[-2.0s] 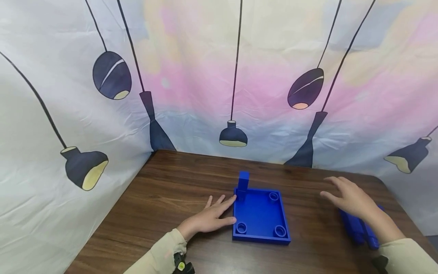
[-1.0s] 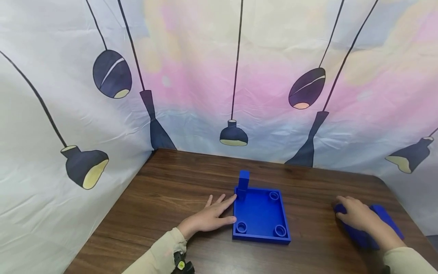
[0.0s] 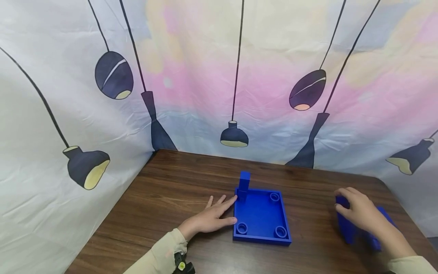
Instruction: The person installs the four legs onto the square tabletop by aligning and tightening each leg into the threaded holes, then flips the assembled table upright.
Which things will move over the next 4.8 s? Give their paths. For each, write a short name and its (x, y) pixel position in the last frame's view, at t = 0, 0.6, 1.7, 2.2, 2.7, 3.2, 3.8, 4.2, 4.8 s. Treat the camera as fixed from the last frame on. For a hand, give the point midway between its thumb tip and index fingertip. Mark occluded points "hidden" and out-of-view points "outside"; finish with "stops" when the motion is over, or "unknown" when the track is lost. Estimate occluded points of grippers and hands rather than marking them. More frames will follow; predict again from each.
blue square table leg: (345, 219) (329, 203) (303, 199) (284, 201) (266, 206) (257, 210) (249, 214) (247, 218) (247, 218)
right hand: (330, 202) (322, 193) (294, 193) (275, 194) (258, 200) (247, 204) (239, 209) (235, 213) (239, 220)

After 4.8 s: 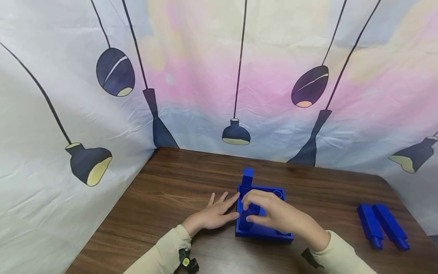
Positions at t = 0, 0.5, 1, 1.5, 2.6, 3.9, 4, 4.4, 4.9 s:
right hand: (241, 217) (244, 213) (242, 211) (244, 210) (241, 206) (240, 208) stops

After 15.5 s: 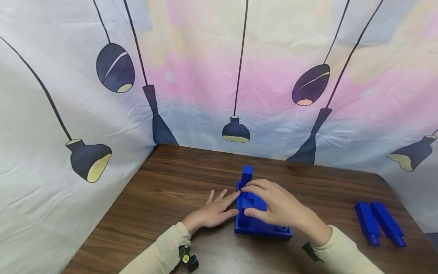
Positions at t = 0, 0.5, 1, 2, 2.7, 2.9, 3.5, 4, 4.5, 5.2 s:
right hand: (237, 202) (243, 201) (252, 197) (272, 195) (288, 194) (295, 195) (314, 197) (328, 201) (340, 202) (349, 205)

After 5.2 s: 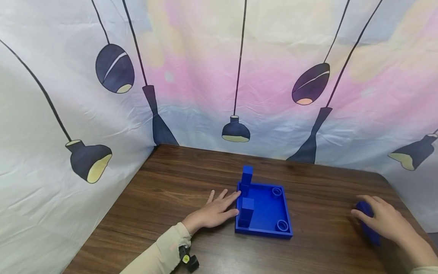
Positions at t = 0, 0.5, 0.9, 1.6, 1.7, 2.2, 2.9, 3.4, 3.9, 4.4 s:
blue square table leg: (368, 223) (367, 223) (366, 224) (359, 216) (358, 214) (347, 201) (332, 193) (311, 183) (302, 178) (297, 175)
right hand: (350, 204) (354, 208) (352, 209) (346, 199) (344, 197) (333, 187) (322, 180) (304, 173) (294, 170) (289, 166)

